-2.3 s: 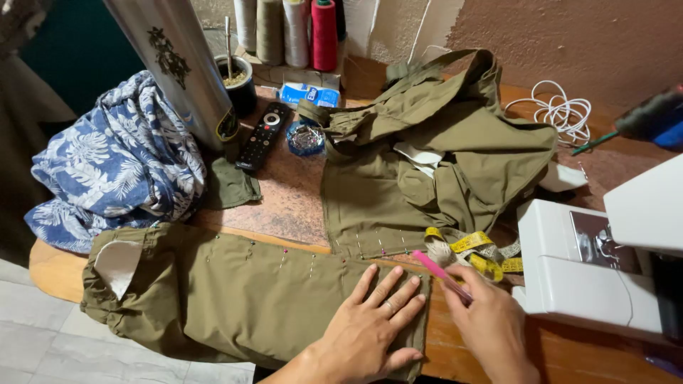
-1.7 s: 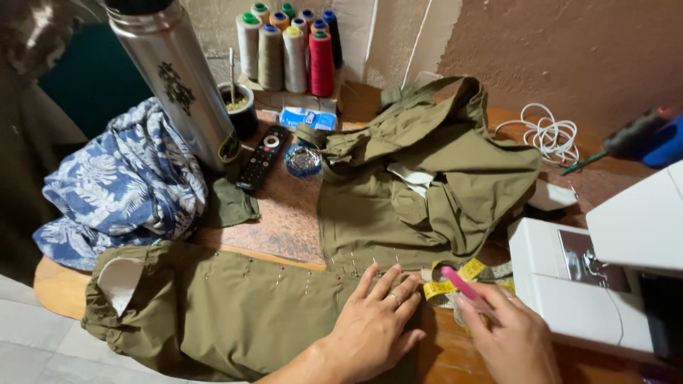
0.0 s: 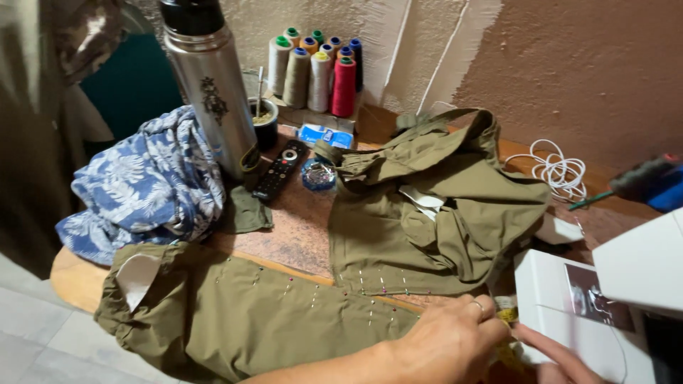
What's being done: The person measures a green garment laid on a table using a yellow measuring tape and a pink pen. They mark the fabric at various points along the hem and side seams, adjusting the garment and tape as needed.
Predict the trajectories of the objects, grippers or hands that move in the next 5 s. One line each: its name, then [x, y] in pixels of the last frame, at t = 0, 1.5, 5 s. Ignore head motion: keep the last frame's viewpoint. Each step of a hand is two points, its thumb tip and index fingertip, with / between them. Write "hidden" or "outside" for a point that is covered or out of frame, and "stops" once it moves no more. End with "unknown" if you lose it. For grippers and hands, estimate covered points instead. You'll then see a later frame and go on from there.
yellow measuring tape: [506, 325] [462, 318] [501, 319]
crumpled olive green garment: [432, 211] [431, 206] [457, 207]
left hand: [498, 363]/[500, 331] [347, 161]/[344, 165] [424, 102]/[415, 109]
right hand: [531, 356]/[512, 328] [471, 327]/[473, 322] [486, 332]/[473, 331]

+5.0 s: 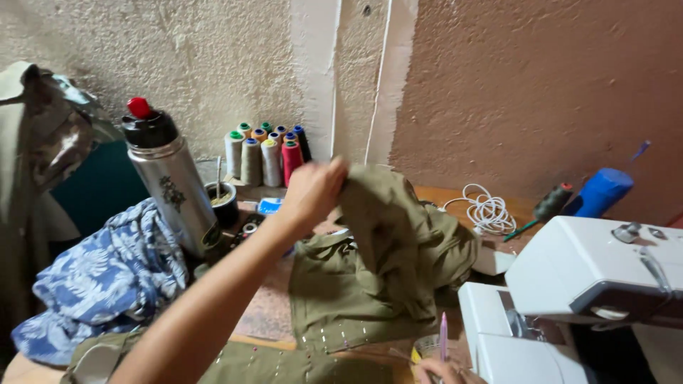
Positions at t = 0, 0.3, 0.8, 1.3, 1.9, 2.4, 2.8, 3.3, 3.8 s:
pink pen: [443, 347] [432, 340] [371, 280] [377, 233] [378, 230] [384, 237] [384, 236] [392, 231] [404, 227]
yellow measuring tape: [425, 350] [414, 369] [413, 355] [405, 323] [402, 313] [407, 318] [406, 316] [409, 313] [397, 305]
crumpled olive green garment: [384, 256] [373, 257] [366, 247] [365, 249] [365, 251] [369, 252] [364, 251] [370, 253] [374, 258]
left hand: [342, 175]/[337, 181] [293, 264]/[297, 262] [310, 270]/[317, 258] [330, 247]/[332, 234] [342, 241]/[347, 228] [346, 257]/[352, 233] [360, 235]/[362, 226] [353, 232]/[354, 235] [352, 240]/[356, 238]
right hand: [428, 368]/[416, 369] [413, 331]/[411, 320] [356, 282]/[359, 267] [368, 236]/[369, 228] [366, 244]/[369, 224] [375, 239]/[374, 226] [371, 236]/[373, 222] [381, 235]/[387, 220] [383, 227]/[394, 209]

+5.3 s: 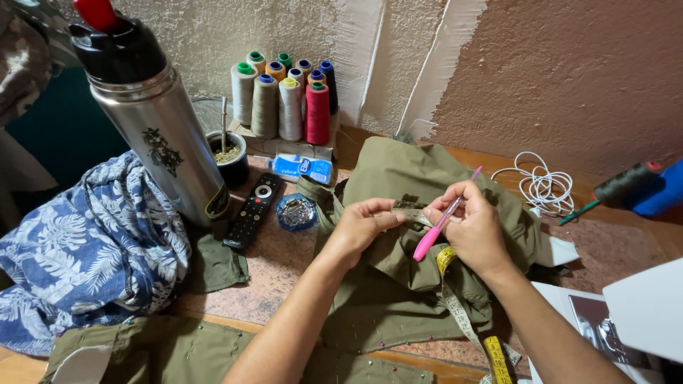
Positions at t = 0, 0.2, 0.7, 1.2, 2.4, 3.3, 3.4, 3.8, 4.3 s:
pink pen: [447, 214] [449, 214] [444, 215] [442, 213] [443, 213] [433, 222] [434, 219] stops
left hand: [404, 220]/[400, 208] [404, 217]/[400, 207] [398, 212]/[395, 208] stops
right hand: [428, 210]/[445, 198] [429, 209]/[447, 197] [425, 213]/[442, 200] [426, 213]/[441, 199] [423, 215]/[440, 199] [413, 228]/[426, 212] [414, 226]/[429, 207] [416, 217]/[432, 202] [416, 216]/[431, 202]

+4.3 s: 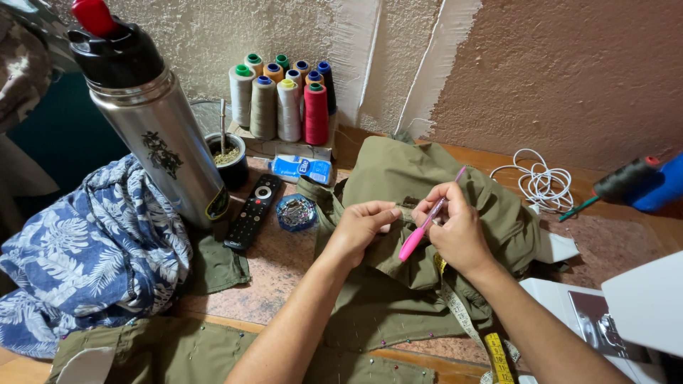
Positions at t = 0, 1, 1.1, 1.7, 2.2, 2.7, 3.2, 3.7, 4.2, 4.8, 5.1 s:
pink pen: [432, 214] [440, 213] [442, 218] [472, 320] [457, 374] [471, 364] [443, 371] [442, 362] [440, 366] stops
yellow measuring tape: [463, 315] [484, 350] [486, 358] outside outside outside outside outside stops
crumpled olive green garment: [420, 243] [421, 229] stops
left hand: [397, 212]/[397, 207] [391, 211]/[391, 197] [384, 208]/[382, 192] outside outside outside outside outside outside stops
right hand: [415, 215]/[430, 200] [419, 214]/[435, 200] [420, 213]/[437, 199] [441, 330]/[447, 310] [449, 376]/[444, 369] [481, 364]/[457, 354] [445, 365]/[433, 364] [443, 357]/[430, 356] [441, 359]/[429, 354] [439, 370]/[428, 353] [437, 374]/[427, 353]

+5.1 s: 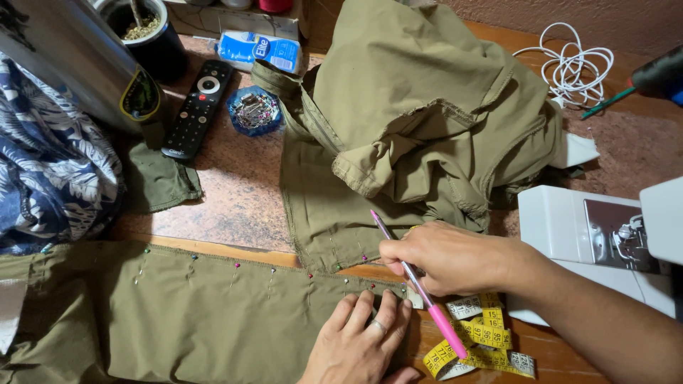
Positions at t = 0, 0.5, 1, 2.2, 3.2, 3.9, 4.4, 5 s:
pink pen: [417, 284] [415, 284] [420, 284] [513, 336] [506, 331] stops
yellow measuring tape: [481, 333] [482, 333] [487, 338] [480, 280] stops
left hand: [421, 372]/[407, 302] [422, 372]/[408, 303] [421, 364]/[406, 304] [413, 299]/[410, 304] stops
right hand: [416, 290]/[406, 270] [418, 284]/[402, 272] [425, 284]/[410, 270] [447, 325]/[450, 313] stops

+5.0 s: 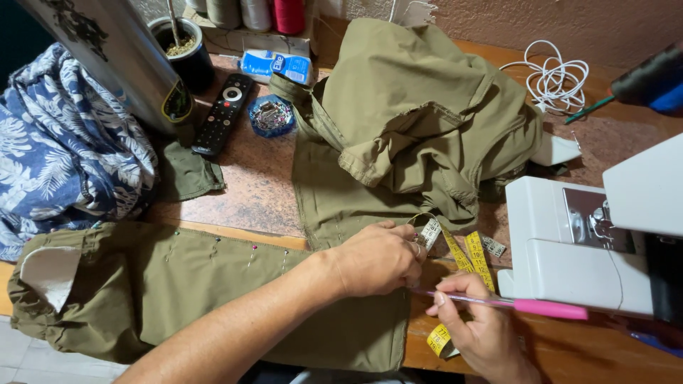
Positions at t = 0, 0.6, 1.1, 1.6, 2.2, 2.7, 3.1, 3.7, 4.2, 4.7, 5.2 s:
pink pen: [498, 303] [555, 305] [490, 266] [450, 292] [497, 221] [497, 143] [447, 134] [426, 160] [398, 164] stops
yellow measuring tape: [472, 258] [466, 275] [458, 275] [438, 269] [463, 289] [463, 271] stops
left hand: [409, 280]/[408, 287] [411, 289]/[405, 281] [415, 284]/[409, 285] [405, 339]/[425, 339] [358, 164]/[338, 147] [396, 200]/[376, 198] [386, 153]/[381, 160] [381, 171]/[377, 154] [383, 186]/[381, 179] [378, 168]/[376, 177] [391, 168]/[386, 176]
right hand: [438, 299]/[440, 291] [496, 298]/[483, 304] [472, 271]/[460, 263] [440, 312]/[426, 307] [479, 241]/[469, 237] [477, 170]/[470, 175] [438, 167]/[439, 167] [423, 200]/[427, 191] [399, 196]/[400, 183] [396, 195]/[400, 185] [395, 191]/[402, 186]

